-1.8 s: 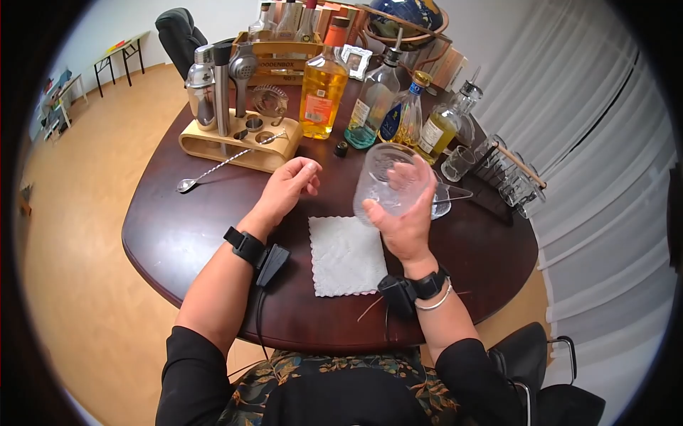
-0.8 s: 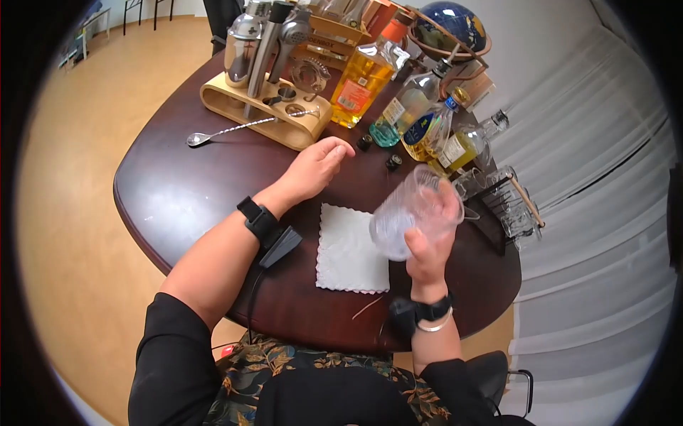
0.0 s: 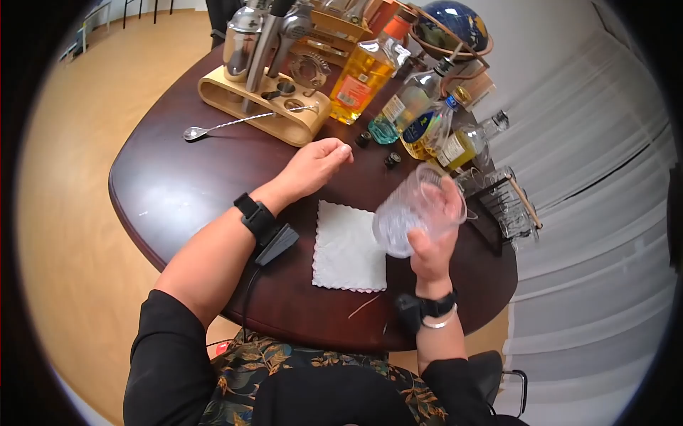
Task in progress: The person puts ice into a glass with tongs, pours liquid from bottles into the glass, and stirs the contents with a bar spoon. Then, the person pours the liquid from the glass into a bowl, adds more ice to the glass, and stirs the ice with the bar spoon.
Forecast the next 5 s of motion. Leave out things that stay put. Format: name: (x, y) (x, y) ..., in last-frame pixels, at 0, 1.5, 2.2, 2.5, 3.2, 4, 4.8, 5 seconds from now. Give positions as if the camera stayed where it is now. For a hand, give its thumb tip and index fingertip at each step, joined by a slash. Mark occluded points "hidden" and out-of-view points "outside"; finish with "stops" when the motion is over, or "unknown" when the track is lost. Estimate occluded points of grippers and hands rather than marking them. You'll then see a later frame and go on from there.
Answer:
clear textured mixing glass: (417, 211) (431, 218) (431, 201) (417, 210) (415, 240) (426, 188) (387, 229) (429, 205)
right hand: (407, 232)/(444, 179) (416, 229)/(460, 196) (417, 204)/(461, 182) (400, 220)/(451, 185) (397, 257)/(445, 211) (408, 195)/(458, 170) (360, 259)/(416, 196) (408, 213)/(460, 188)

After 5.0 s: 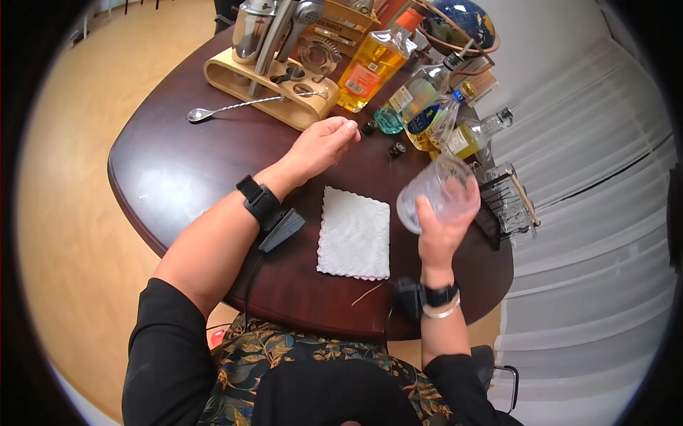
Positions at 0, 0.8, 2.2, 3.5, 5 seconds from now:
clear textured mixing glass: (437, 195) (420, 178) (424, 196) (423, 193) (386, 220)
left hand: (354, 123)/(356, 142) (353, 111)/(357, 130) (346, 110)/(349, 126) (346, 111)/(350, 126) (380, 185)/(383, 181)
right hand: (416, 201)/(467, 180) (393, 192)/(447, 162) (434, 200)/(437, 175) (403, 207)/(460, 179) (361, 246)/(412, 193)

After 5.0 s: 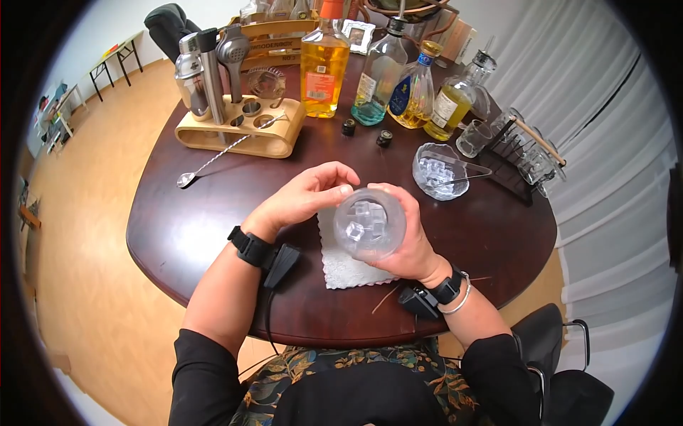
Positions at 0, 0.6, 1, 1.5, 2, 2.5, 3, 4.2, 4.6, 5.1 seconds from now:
clear textured mixing glass: (369, 224) (367, 246) (365, 246) (368, 223) stops
clear ice cube: hidden hidden hidden hidden hidden hidden hidden (432, 162) (449, 155) (451, 162)
left hand: (352, 190)/(358, 183) (351, 215)/(360, 192) (352, 217)/(362, 193) (349, 204)/(360, 191) (347, 204)/(358, 196) (350, 202)/(359, 197) (353, 200)/(360, 196) (354, 204)/(363, 198) (353, 206)/(362, 198) (343, 221)/(363, 203)
right hand: (355, 256)/(386, 187) (353, 268)/(381, 213) (354, 268)/(378, 221) (354, 262)/(384, 192) (466, 180)/(465, 147) (470, 175)/(474, 156) (466, 172)/(463, 169) (472, 181)/(473, 173) (465, 188)/(465, 190) (467, 194)/(465, 198)

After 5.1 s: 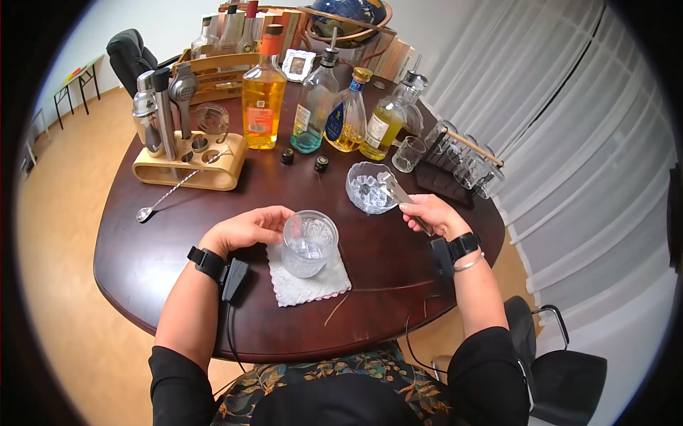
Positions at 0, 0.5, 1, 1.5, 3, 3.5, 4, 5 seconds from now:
clear textured mixing glass: (308, 243) (308, 241) (330, 240) stops
metal ice tongs: (402, 198) (343, 216) (418, 173) (391, 174) (399, 171) (398, 173) (402, 169) (381, 171)
clear ice cube: (383, 179) (316, 224) hidden hidden hidden hidden hidden hidden
left hand: (285, 243)/(302, 225) (292, 278)/(309, 225) (315, 273)/(334, 226) (319, 270)/(337, 221) (311, 262)/(333, 228) stops
right hand: (401, 206)/(400, 210) (368, 237)/(354, 212) (411, 202)/(422, 178) (394, 189)/(405, 180) (406, 183)/(411, 197) (406, 189)/(413, 195) (411, 188)/(413, 191) (393, 191)/(406, 183)

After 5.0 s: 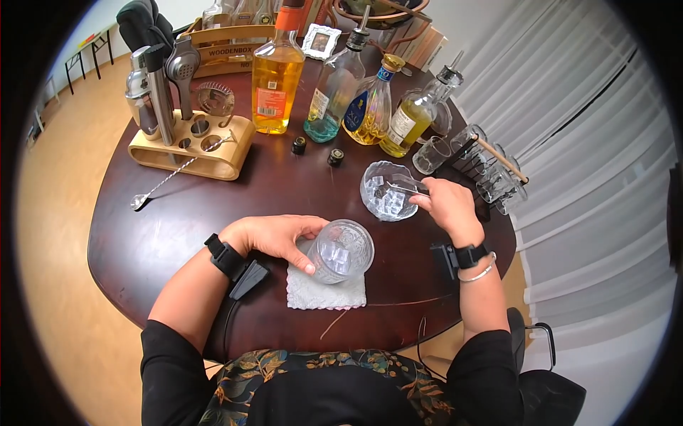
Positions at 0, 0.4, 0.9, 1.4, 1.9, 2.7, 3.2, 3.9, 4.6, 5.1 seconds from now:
metal ice tongs: (406, 186) (398, 182) (403, 182) (421, 185) (422, 189) (420, 193) (422, 199) (425, 199) (391, 183) (388, 186)
clear ice cube: hidden hidden (386, 176) (404, 176) (402, 180) (404, 187) (401, 187) hidden hidden hidden
right hand: (412, 202)/(428, 194) (405, 195)/(416, 182) (407, 195)/(419, 190) (424, 197)/(430, 206) (424, 202)/(436, 197) (426, 207)/(437, 197) (419, 214)/(426, 200) (418, 225)/(430, 200) (396, 198)/(407, 185) (391, 200)/(403, 184)

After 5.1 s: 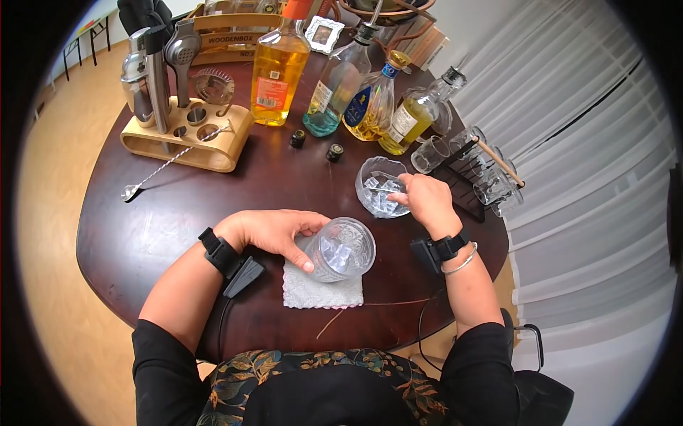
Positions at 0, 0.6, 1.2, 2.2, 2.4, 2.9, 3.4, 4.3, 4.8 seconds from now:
metal ice tongs: (388, 184) (398, 180) (412, 187) (381, 244) (394, 221) (390, 195) (385, 191) (413, 182) (419, 185)
clear ice cube: (372, 183) (382, 172) (394, 180) (358, 244) hidden hidden hidden hidden hidden
right hand: (391, 199)/(403, 183) (406, 190)/(410, 190) (417, 196)/(426, 201) (394, 263)/(398, 235) (404, 244)/(411, 213) (398, 206)/(408, 194) (388, 201)/(402, 192) (417, 192)/(425, 200) (425, 195)/(429, 198)

